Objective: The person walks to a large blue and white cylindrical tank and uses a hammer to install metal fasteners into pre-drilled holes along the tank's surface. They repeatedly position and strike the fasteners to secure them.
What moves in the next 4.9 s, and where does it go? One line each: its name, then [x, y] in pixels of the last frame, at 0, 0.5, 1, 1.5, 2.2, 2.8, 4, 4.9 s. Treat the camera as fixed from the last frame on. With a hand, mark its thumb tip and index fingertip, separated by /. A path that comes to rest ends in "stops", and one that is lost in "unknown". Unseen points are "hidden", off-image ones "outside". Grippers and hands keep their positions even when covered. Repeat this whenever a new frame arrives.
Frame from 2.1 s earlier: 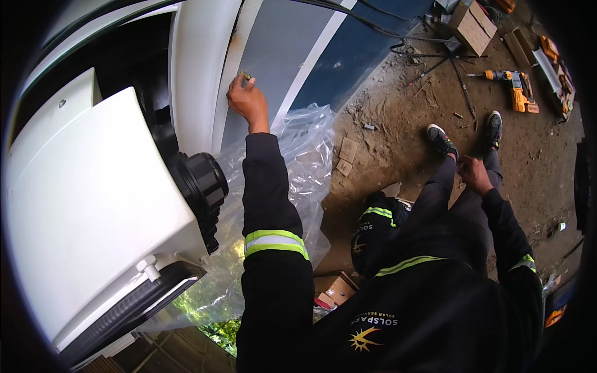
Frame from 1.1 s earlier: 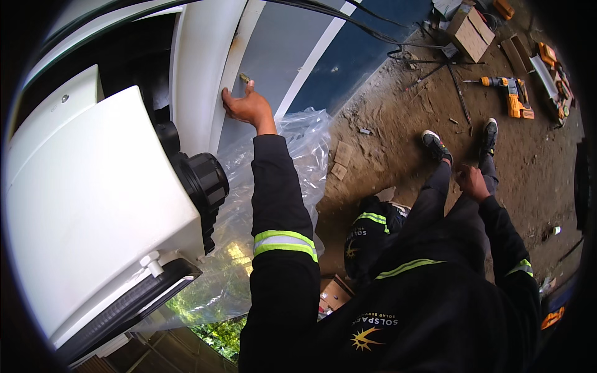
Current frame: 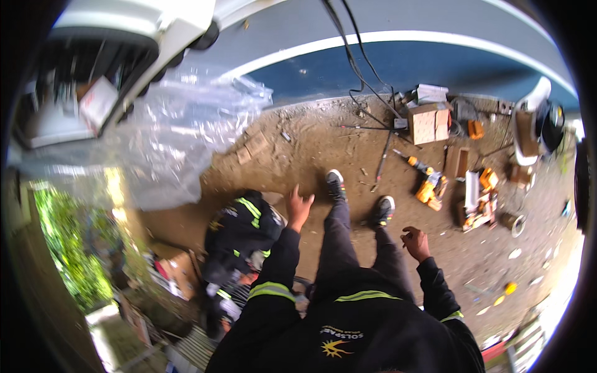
left hand: [314, 197]/[298, 186] [350, 280]/[342, 281] [406, 312]/[404, 314] [456, 272]/[459, 268] [472, 260]/[473, 254] [504, 257]/[504, 250] [556, 259]/[557, 256] [543, 260]/[544, 255]
right hand: [403, 237]/[404, 232] [432, 221]/[432, 219] [404, 229]/[401, 221] [360, 288]/[361, 285] [402, 327]/[401, 326] [462, 327]/[461, 325] [542, 300]/[538, 303] [557, 285]/[550, 293]

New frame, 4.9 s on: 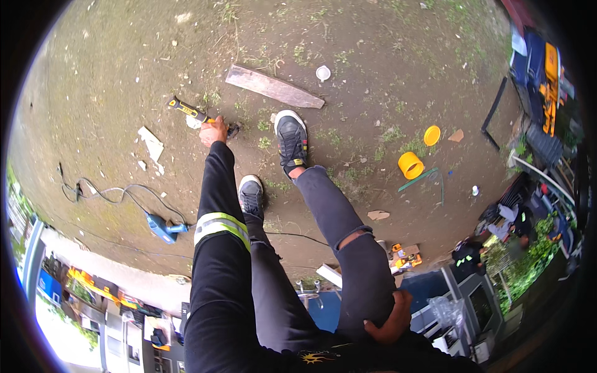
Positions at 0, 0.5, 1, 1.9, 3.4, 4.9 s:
claw hammer with yellow and black handle: [207, 119] [299, 277] [384, 340] [467, 315] hidden [434, 298]
left hand: [220, 117]/[212, 126] [284, 264]/[303, 257] [383, 345]/[383, 341] [481, 309]/[481, 309] [456, 310]/[455, 311] [425, 321]/[425, 323]
right hand: [366, 320]/[395, 291] [306, 320]/[323, 304] [367, 341]/[365, 327] [463, 314]/[460, 311] [432, 282]/[433, 280] [439, 293]/[437, 292]

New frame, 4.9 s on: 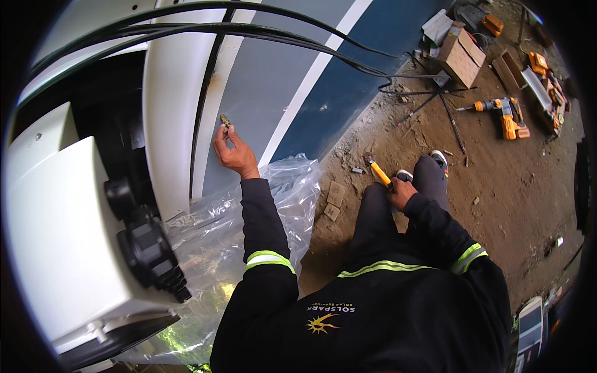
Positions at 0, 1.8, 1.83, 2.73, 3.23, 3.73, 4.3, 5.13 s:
claw hammer with yellow and black handle: [382, 174] [282, 106] [282, 106] [274, 99] [277, 102] [270, 97] [279, 100] [287, 106]
left hand: [232, 127]/[222, 126] [224, 106]/[211, 131] [225, 107]/[210, 131] [223, 104]/[208, 130] [223, 104]/[208, 129] [222, 104]/[207, 130] [222, 117]/[208, 134] [223, 119]/[209, 135]
right hand: [390, 195]/[392, 186] [285, 118]/[279, 101] [286, 118]/[280, 101] [280, 111]/[272, 98] [279, 113]/[270, 100] [277, 109]/[269, 96] [281, 110]/[272, 98] [281, 115]/[275, 102]

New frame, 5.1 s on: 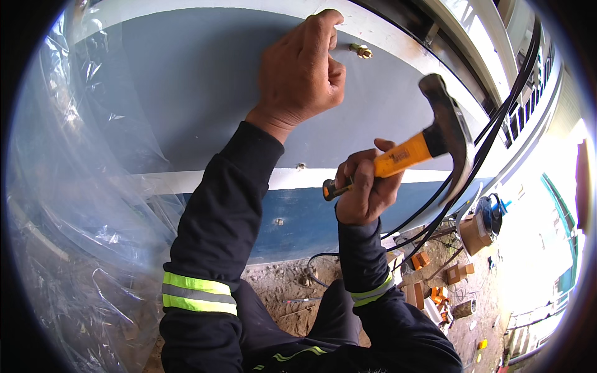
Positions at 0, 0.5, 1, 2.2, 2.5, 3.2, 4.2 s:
claw hammer with yellow and black handle: [408, 154] [382, 129] [381, 128] [413, 170] [373, 238] [348, 294] [292, 302]
brass anchor bolt with nut: [361, 50] [361, 50] [361, 50] [361, 50] hidden hidden [323, 29]
left hand: [324, 52]/[342, 18] [326, 53]/[343, 19] [330, 55]/[341, 22] [337, 51]/[348, 23] [360, 61]/[364, 51] [340, 36]/[341, 32] [320, 31]/[321, 26]
right hand: [367, 154]/[374, 136] [360, 147]/[367, 132] [359, 145]/[364, 135] [377, 179]/[376, 173] [359, 254]/[356, 252] [343, 311]/[346, 306] [292, 317]/[294, 310]

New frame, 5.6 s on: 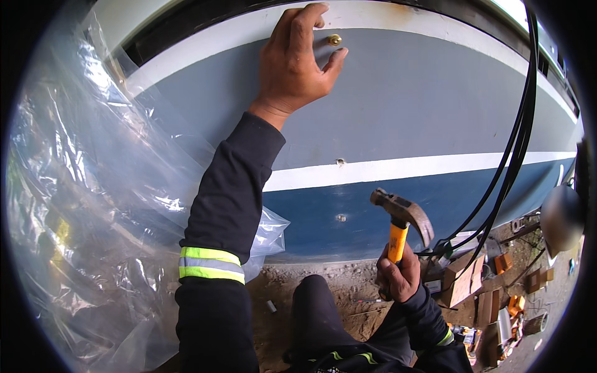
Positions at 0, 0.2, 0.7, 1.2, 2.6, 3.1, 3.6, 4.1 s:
claw hammer with yellow and black handle: [397, 241] [405, 230] [418, 178] [431, 131] [418, 68] [416, 69] [427, 72] [427, 77]
brass anchor bolt with nut: [334, 40] [334, 40] [334, 40] [334, 40] hidden [301, 36] [308, 39] [309, 37]
left hand: [342, 45]/[335, 18] [340, 41]/[332, 13] [316, 41]/outside [292, 41]/outside [321, 31]/[301, 48] [313, 30]/[291, 42] [319, 53]/[297, 41] [314, 47]/[312, 31]
right hand: [385, 261]/[384, 258] [389, 250]/[388, 247] [397, 202]/[420, 164] [400, 164]/[446, 119] [419, 83]/[436, 65] [417, 80]/[436, 66] [430, 86]/[446, 73] [432, 87]/[447, 75]

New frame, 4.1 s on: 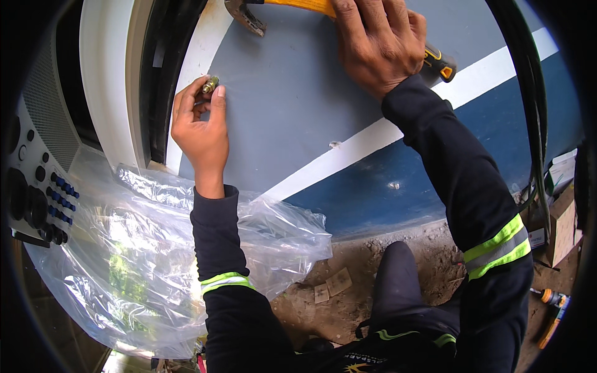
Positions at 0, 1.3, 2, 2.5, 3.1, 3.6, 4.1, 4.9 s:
claw hammer with yellow and black handle: [325, 7] [324, 4] outside [361, 3] [283, 107] [278, 101] [284, 105] [345, 23]
left hand: [219, 88]/[210, 77] [206, 89]/[205, 89] [184, 107]/[177, 99] [178, 103]/[168, 102] [179, 111]/[167, 113] [179, 110]/[167, 114] [180, 110]/[168, 113] [200, 96]/[189, 95]
right hand: [348, 8]/outside [348, 9]/outside [349, 6]/outside [367, 25]/outside [299, 139]/[271, 82] [297, 128]/[267, 81] [298, 134]/[276, 82] [323, 40]/[335, 41]

